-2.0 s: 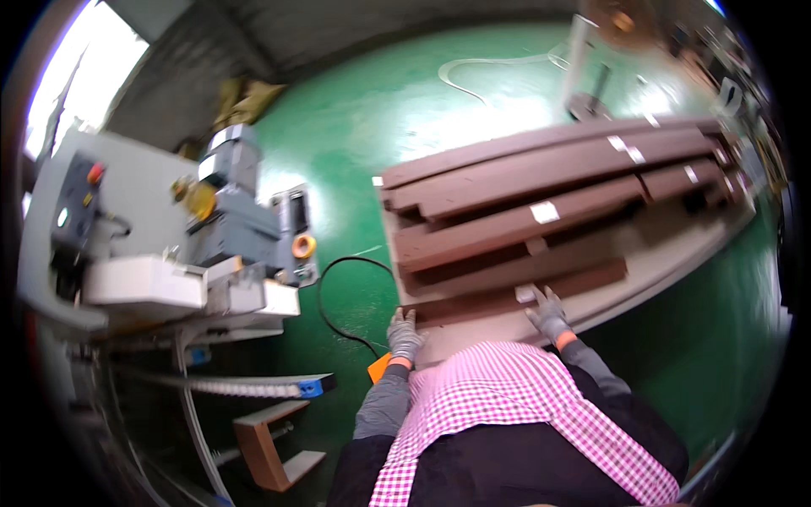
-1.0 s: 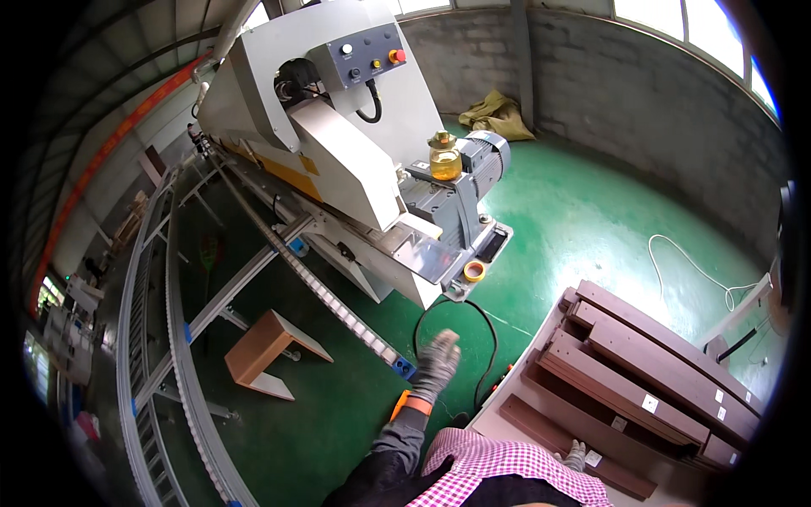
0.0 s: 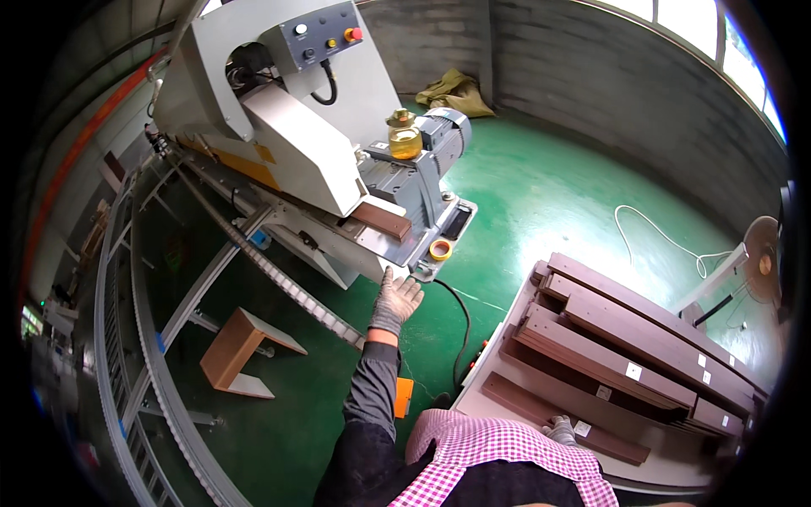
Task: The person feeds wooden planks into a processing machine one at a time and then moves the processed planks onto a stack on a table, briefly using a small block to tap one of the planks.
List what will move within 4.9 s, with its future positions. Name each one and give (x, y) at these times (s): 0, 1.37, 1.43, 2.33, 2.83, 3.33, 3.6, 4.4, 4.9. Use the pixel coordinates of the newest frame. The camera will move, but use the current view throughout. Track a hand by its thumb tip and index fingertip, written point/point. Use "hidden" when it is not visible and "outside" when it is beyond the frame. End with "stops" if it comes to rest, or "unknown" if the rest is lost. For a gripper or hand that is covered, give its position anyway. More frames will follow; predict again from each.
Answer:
long brown wooden plank with white label: (381, 221) (522, 367) (528, 373) (572, 422) (571, 423) (569, 424) (568, 422) (548, 459) (551, 448)
left hand: (387, 270)/(405, 274) (472, 319)/(480, 317) (471, 323)/(476, 321) (528, 414)/(522, 420) (494, 360)/(497, 339) (486, 362)/(496, 344) (490, 365)/(498, 345) (454, 422)/(464, 404) (461, 389)/(451, 372)
right hand: (545, 429)/(553, 419) (599, 424)/(593, 422) (606, 432)/(601, 432) (599, 443)/(618, 439) (566, 431)/(583, 419) (563, 431)/(580, 422) (565, 421)/(577, 415) (555, 452)/(545, 452) (593, 439)/(573, 442)

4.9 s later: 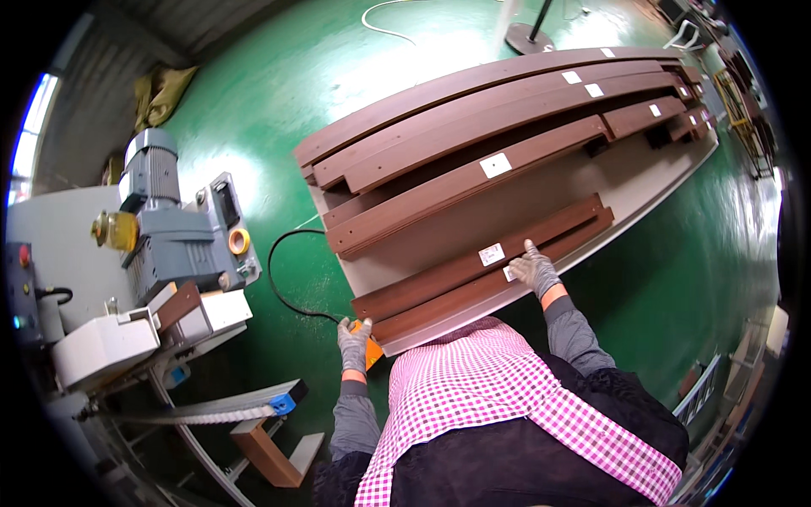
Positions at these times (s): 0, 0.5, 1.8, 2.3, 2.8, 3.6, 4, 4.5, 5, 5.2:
brown wooden plank with white label: (482, 260) (467, 232) (476, 204) (476, 204) (476, 204) (476, 204) (476, 204) (476, 204) hidden hidden
brown wooden plank with white label: (177, 305) (177, 305) (272, 276) (452, 257) (467, 227) (630, 203) (589, 230) (511, 225) (464, 211) (464, 211)
brown wooden plank with white label: hidden hidden hidden hidden hidden hidden (194, 324) (194, 324) (194, 324) (181, 306)
left hand: (371, 322)/(351, 316) (361, 286)/(354, 281) (321, 271)/(319, 265) (343, 288)/(344, 283) (392, 266)/(387, 262) (542, 271)/(538, 254) (524, 264)/(521, 257) (424, 270)/(423, 263) (249, 288)/(265, 280) (201, 280)/(214, 267)
right hand: (530, 240)/(515, 254) (510, 234)/(516, 219) (364, 262)/(360, 259) (526, 216)/(524, 217) (525, 197)/(521, 200) (588, 216)/(587, 205) (549, 243)/(548, 234) (511, 223)/(509, 220) (495, 208)/(496, 214) (443, 247)/(446, 258)

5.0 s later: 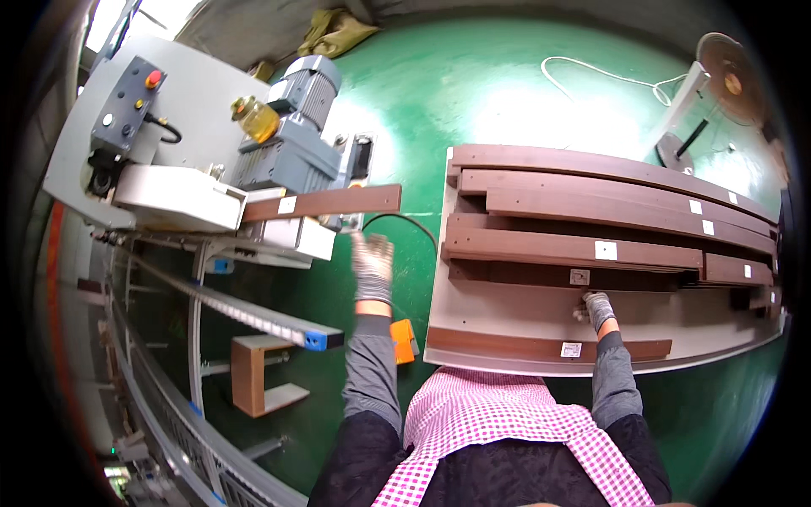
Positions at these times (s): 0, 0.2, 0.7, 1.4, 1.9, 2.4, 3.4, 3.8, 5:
brown wooden plank with white label: (317, 203) (300, 207) (422, 265) (575, 278) (569, 275) stops
brown wooden plank with white label: hidden hidden hidden hidden hidden hidden (201, 237) (201, 237) (398, 273)
left hand: (351, 234)/(368, 236) (312, 203)/(328, 200) (427, 263)/(432, 260) (511, 282)/(506, 284) (464, 301)/(466, 297) (331, 282)/(336, 272) (294, 241)/(318, 231) (289, 229)/(316, 217) (450, 279)/(448, 289)
right hand: (583, 289)/(581, 295) (530, 294)/(527, 305) (547, 283)/(538, 280) (625, 290)/(624, 293) (570, 317)/(568, 316) (526, 320)/(523, 318) (508, 326)/(507, 327) (505, 329)/(504, 331) (514, 299)/(508, 295)

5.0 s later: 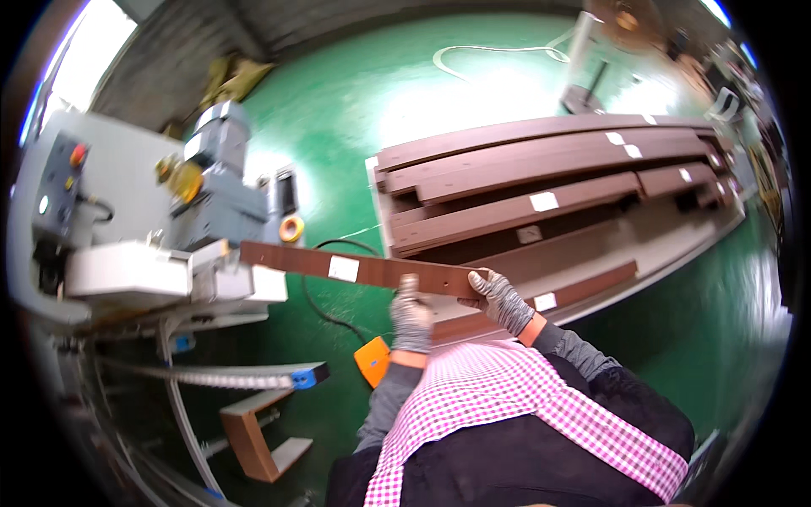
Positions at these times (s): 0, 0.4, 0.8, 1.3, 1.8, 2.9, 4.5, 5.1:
brown wooden plank with white label: (365, 270) (494, 257) (525, 242) (563, 287) (556, 293) (517, 236) stops
brown wooden plank with white label: hidden hidden hidden hidden hidden hidden (239, 256) (389, 272)
left hand: (408, 277)/(409, 286) (415, 274)/(415, 272) (458, 261)/(457, 262) (467, 335)/(474, 331) (464, 329)/(466, 329) (482, 259)/(485, 264) (278, 238)/(279, 237) (414, 270)/(414, 270)
right hand: (474, 272)/(467, 272) (568, 237)/(565, 240) (576, 225)/(571, 230) (586, 244)/(576, 240) (592, 245)/(578, 233) (579, 220)/(574, 233) (508, 307)/(505, 310) (522, 271)/(513, 269)

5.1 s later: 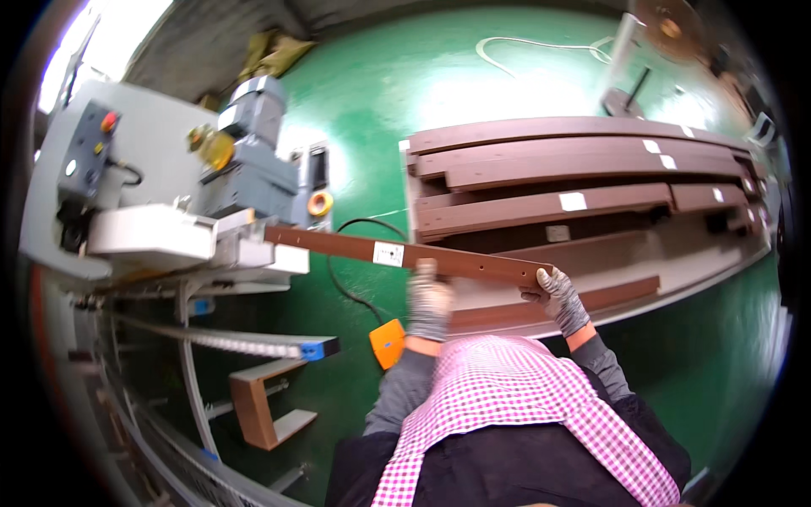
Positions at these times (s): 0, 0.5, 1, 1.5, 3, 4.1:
brown wooden plank with white label: (408, 256) (521, 246) (539, 235) stops
brown wooden plank with white label: hidden hidden hidden hidden (223, 242) (294, 230)
left hand: (432, 256)/(434, 256) (430, 255)/(430, 251) (452, 259)/(456, 268) (387, 310)/(393, 306) (267, 253)/(284, 240) (364, 218)/(366, 218)
right hand: (542, 269)/(533, 266) (622, 236)/(620, 236) (588, 252)/(584, 251) (561, 273)/(553, 275) (548, 286)/(540, 288) (502, 269)/(496, 268)

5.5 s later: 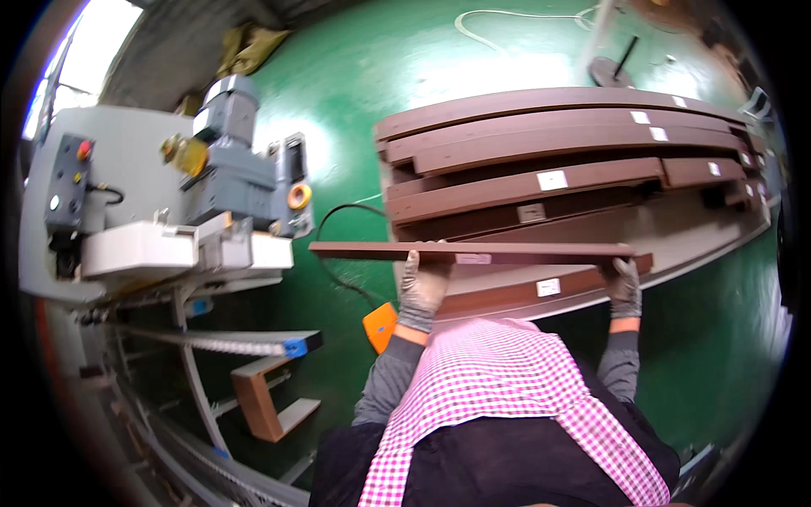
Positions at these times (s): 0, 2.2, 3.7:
brown wooden plank with white label: (471, 253) (523, 214) (521, 215)
left hand: (415, 254)/(422, 244) (432, 240)/(401, 221) (292, 217)/(301, 212)
right hand: (616, 259)/(619, 245) (601, 217)/(594, 220) (490, 265)/(482, 262)

